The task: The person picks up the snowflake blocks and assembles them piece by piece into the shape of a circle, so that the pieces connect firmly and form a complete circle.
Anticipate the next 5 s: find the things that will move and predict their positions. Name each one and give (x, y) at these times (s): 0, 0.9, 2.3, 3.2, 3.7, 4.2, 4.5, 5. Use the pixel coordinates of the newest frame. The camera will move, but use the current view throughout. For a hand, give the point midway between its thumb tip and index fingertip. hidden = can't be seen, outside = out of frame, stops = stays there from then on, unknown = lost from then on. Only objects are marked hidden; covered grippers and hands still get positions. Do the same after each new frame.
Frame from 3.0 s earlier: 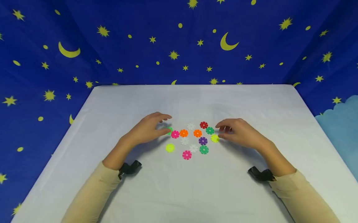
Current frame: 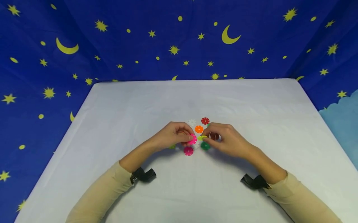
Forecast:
pink snowflake block: (192, 139) (192, 145) (189, 145) (190, 144) (189, 144) stops
yellow snowflake block: (202, 138) (198, 142) (196, 142) (195, 140) (195, 140) (196, 141) (195, 140) (195, 143)
teal snowflake block: (205, 146) (205, 146) (205, 146) (209, 145) (204, 136) (204, 138) stops
right hand: (203, 141) (200, 145) (201, 148) (202, 149) (202, 138) (201, 139) (201, 138) (202, 143)

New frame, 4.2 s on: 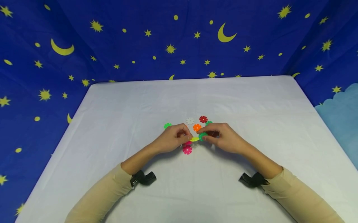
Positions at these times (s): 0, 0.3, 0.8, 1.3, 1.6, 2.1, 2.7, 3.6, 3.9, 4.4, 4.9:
pink snowflake block: (187, 143) (187, 143) (187, 146) (189, 147) (188, 144) (187, 147) (185, 150) stops
yellow snowflake block: (194, 139) (194, 138) (194, 141) (195, 143) (195, 140) (192, 142) (190, 144) stops
teal snowflake block: (202, 136) (203, 136) (201, 139) (200, 141) (201, 136) (198, 137) (195, 139) stops

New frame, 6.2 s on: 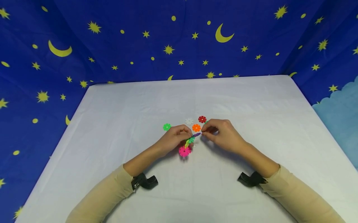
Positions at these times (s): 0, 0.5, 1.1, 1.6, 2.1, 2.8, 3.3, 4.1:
teal snowflake block: (208, 123) (208, 123) (208, 124) (208, 125) (210, 130) (202, 134) (201, 136) (199, 139)
right hand: (202, 134) (209, 127) (209, 129) (208, 128) (208, 129) (202, 133) (200, 135) (199, 138)

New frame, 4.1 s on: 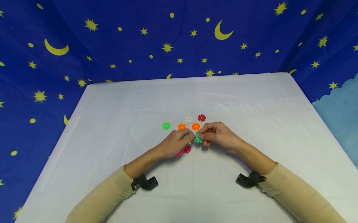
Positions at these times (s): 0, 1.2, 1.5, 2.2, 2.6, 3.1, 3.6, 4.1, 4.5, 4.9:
teal snowflake block: (199, 138) (196, 133) (195, 132) (193, 132) stops
orange snowflake block: (196, 126) (196, 126) (196, 126) (204, 133) (205, 135) (206, 134) (207, 134) (206, 132) (205, 131) (201, 131)
left hand: (193, 138) (191, 134) (190, 132) (189, 129) stops
right hand: (199, 137) (200, 131) (202, 127) (202, 132) (204, 135) (203, 136) (203, 136) (204, 133) (205, 132) (201, 134)

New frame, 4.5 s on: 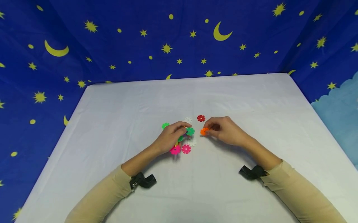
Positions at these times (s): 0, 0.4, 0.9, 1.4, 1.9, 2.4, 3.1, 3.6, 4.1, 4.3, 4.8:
pink snowflake block: (176, 150) (176, 152) (176, 152) (176, 156) (174, 156) (176, 159) (176, 143) (174, 135) (171, 139) stops
yellow snowflake block: (177, 144) (178, 145) (177, 146) (177, 148) (176, 148) (177, 151) (177, 135) (175, 127) (171, 132) stops
teal snowflake block: (181, 139) (181, 140) (180, 139) (180, 141) (179, 142) (180, 144) (179, 129) (177, 123) (175, 127) stops
purple snowflake block: hidden hidden hidden (185, 135) (183, 136) (183, 131) (183, 124) hidden hidden hidden hidden
teal snowflake block: (190, 131) (191, 131) (190, 129) (190, 131) (189, 132) (189, 133) (190, 120) (188, 112) (184, 115) stops
orange snowflake block: (204, 131) (201, 132) (199, 130) (198, 131) (197, 132) (195, 132) (197, 119) (195, 112) (193, 116) stops
left hand: (187, 128) (188, 128) (188, 127) (188, 128) (186, 128) (186, 128) (185, 115) (184, 110) (183, 113) stops
right hand: (204, 132) (200, 134) (198, 133) (198, 134) (196, 136) (195, 137) (196, 123) (194, 116) (194, 120) (195, 120) (202, 115)

